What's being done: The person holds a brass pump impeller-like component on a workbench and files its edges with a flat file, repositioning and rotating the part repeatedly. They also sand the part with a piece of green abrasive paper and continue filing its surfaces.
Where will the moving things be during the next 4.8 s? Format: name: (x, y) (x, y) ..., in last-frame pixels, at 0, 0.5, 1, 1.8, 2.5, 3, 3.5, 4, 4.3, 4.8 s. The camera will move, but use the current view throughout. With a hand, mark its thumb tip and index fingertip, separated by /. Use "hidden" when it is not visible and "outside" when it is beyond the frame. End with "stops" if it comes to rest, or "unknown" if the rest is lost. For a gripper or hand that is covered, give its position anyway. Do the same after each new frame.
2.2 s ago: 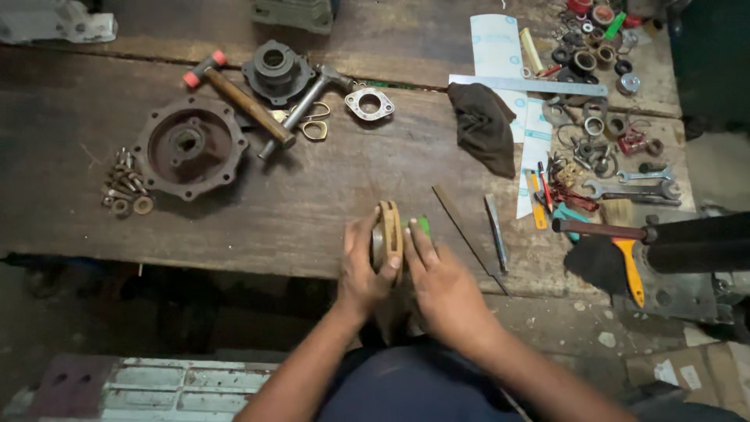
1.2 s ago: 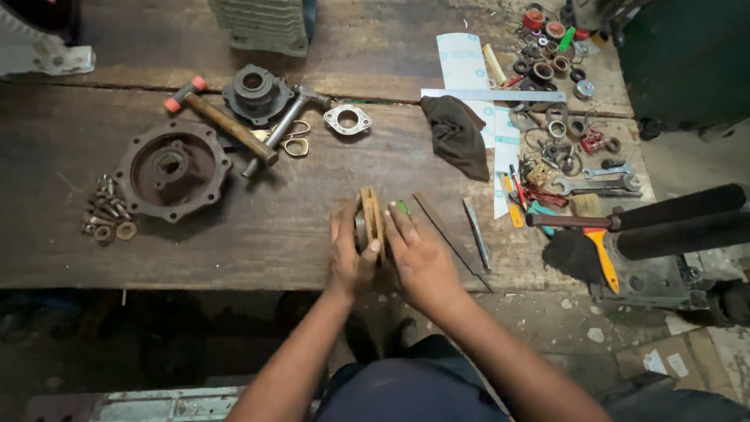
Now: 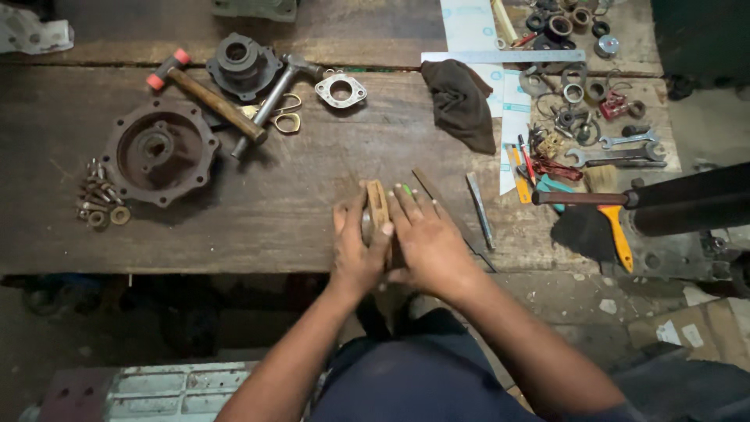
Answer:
green abrasive paper: (405, 193) (402, 212) (414, 217) (418, 212) (418, 213) (404, 206) (407, 210) (414, 224) (417, 230) (405, 209)
left hand: (387, 224)/(361, 187) (384, 241)/(366, 205) (395, 247)/(358, 202) (403, 246)/(360, 204) (390, 222)/(356, 204) (379, 211)/(346, 180) (385, 216)/(353, 185) (387, 226)/(357, 189) (385, 226)/(357, 189) (380, 226)/(353, 189)
right hand: (392, 292)/(394, 205) (371, 316)/(387, 213) (406, 317)/(396, 212) (419, 315)/(398, 206) (410, 285)/(405, 222) (395, 276)/(393, 217) (396, 309)/(391, 209) (399, 331)/(391, 217) (397, 330)/(399, 224) (384, 316)/(394, 215)

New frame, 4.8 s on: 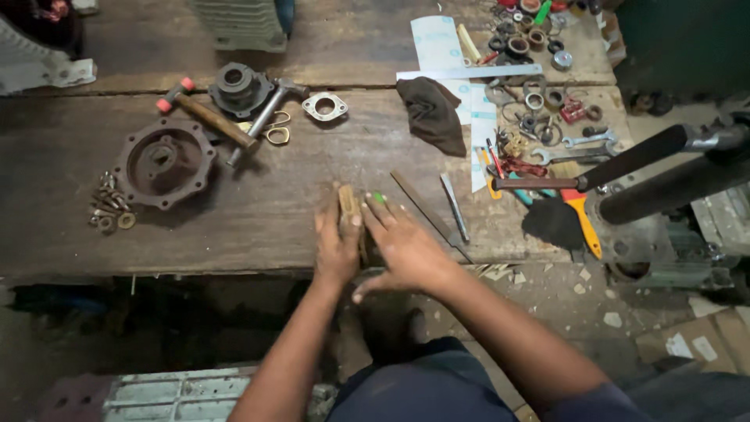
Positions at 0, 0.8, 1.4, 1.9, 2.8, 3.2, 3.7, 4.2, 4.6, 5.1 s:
left hand: (357, 217)/(334, 187) (361, 229)/(338, 195) (363, 224)/(340, 192) (360, 223)/(338, 195) (367, 233)/(341, 201) stops
right hand: (363, 299)/(369, 205) (374, 259)/(369, 197) (365, 289)/(368, 197) (363, 293)/(357, 193) (365, 297)/(362, 193) (352, 284)/(359, 194) (355, 276)/(361, 196) (358, 259)/(367, 203) (349, 288)/(361, 205) (346, 267)/(364, 197)

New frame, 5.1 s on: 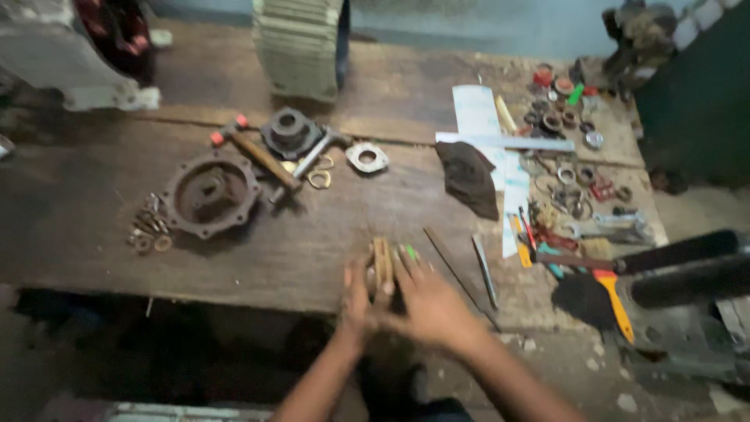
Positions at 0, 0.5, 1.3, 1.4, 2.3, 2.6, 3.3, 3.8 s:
brass pump impeller: (382, 268) (379, 262) (372, 261) (371, 259) (381, 282) (384, 272) (367, 258) (367, 233)
green abrasive paper: (410, 253) (403, 243) (400, 270) (394, 266) (412, 305) (437, 313) (427, 302) (433, 305)
left hand: (393, 290)/(370, 250) (386, 273)/(366, 243) (372, 254)/(356, 237) (367, 252)/(355, 233) (385, 275)/(365, 257) (400, 280)/(371, 246) (374, 247)/(357, 230) (377, 227)/(358, 203)
right hand: (375, 321)/(398, 252) (374, 317)/(392, 252) (375, 355)/(392, 279) (377, 346)/(390, 280) (406, 325)/(400, 294) (427, 306)/(421, 287) (423, 303)/(414, 284) (430, 307)/(421, 287)

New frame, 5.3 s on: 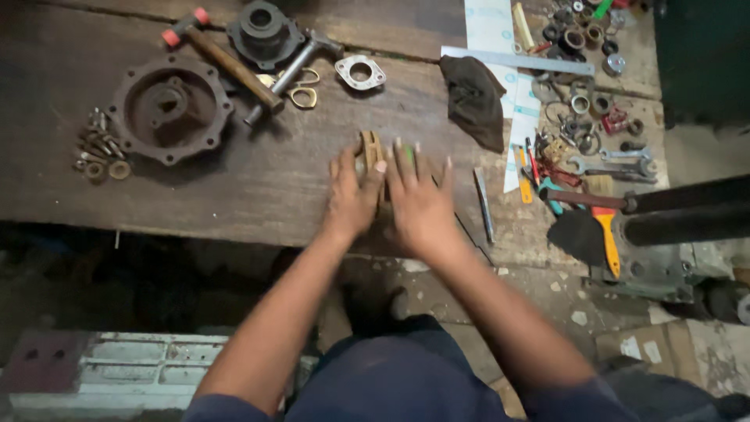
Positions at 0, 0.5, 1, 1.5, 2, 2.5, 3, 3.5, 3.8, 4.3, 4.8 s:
green abrasive paper: (407, 157) (408, 174) (410, 172) (409, 160) (411, 154) (411, 159) (410, 165) (412, 184) (417, 191) (427, 203) (396, 187)
right hand: (393, 234)/(392, 165) (383, 234)/(391, 155) (399, 211)/(395, 164) (398, 210)/(394, 164) (390, 247)/(394, 162) (379, 258)/(394, 166) (376, 265)/(393, 168) (383, 256)/(399, 181) (418, 213)/(408, 189) (426, 205)/(414, 182) (410, 203)/(387, 170)

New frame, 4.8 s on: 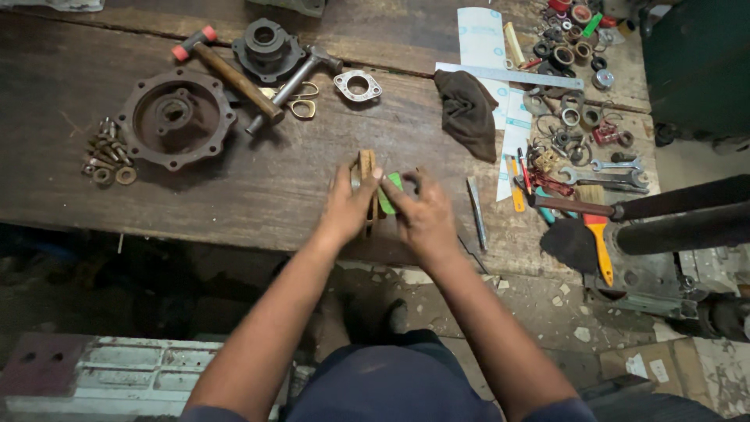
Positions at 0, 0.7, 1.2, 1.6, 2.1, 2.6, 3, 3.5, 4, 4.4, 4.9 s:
green abrasive paper: (390, 193) (401, 181) (395, 186) (397, 186) (399, 180) (396, 201) (402, 181) (396, 191) (396, 198) (426, 198) (392, 182)
left hand: (378, 173)/(356, 155) (384, 184)/(359, 161) (379, 185)/(354, 163) (379, 189)/(359, 164) (385, 194)/(363, 165) (381, 190)/(358, 162) (389, 197)/(365, 164) (382, 190)/(360, 161) (376, 192)/(359, 163) stops
right hand: (403, 209)/(381, 177) (400, 215)/(393, 189) (396, 224)/(391, 176) (396, 231)/(391, 174) (397, 239)/(392, 177) (402, 238)/(391, 182) (391, 245)/(396, 176) (399, 232)/(392, 176) (386, 248)/(391, 179) (421, 221)/(411, 191) (393, 240)/(386, 180)

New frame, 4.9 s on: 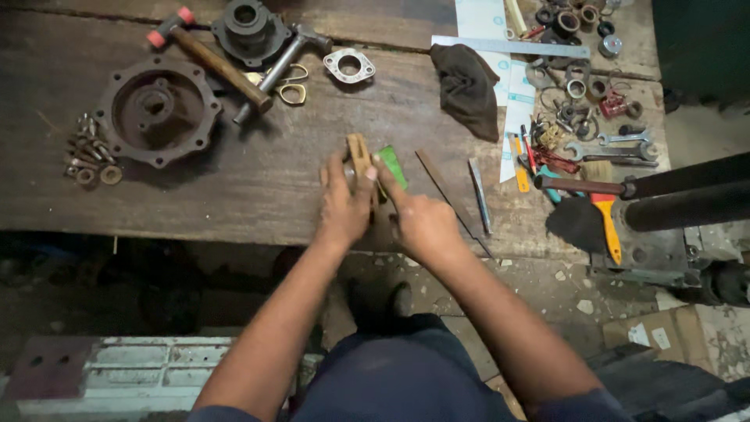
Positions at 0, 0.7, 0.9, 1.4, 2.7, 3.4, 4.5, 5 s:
green abrasive paper: (390, 168) (396, 162) (386, 161) (387, 165) (400, 179) (390, 153) (393, 183) (456, 205)
left hand: (374, 175)/(344, 150) (377, 167)/(354, 147) (366, 152)/(341, 139) (367, 156)/(347, 141) (373, 160)/(349, 146) (362, 148)/(337, 142) (357, 156)/(338, 144) (352, 147)/(330, 143)
right hand: (394, 227)/(384, 166) (398, 212)/(387, 157) (391, 214)/(381, 163) (395, 218)/(385, 166) (402, 198)/(388, 149) (407, 210)/(380, 147) (399, 209)/(377, 162) (453, 227)/(447, 210)

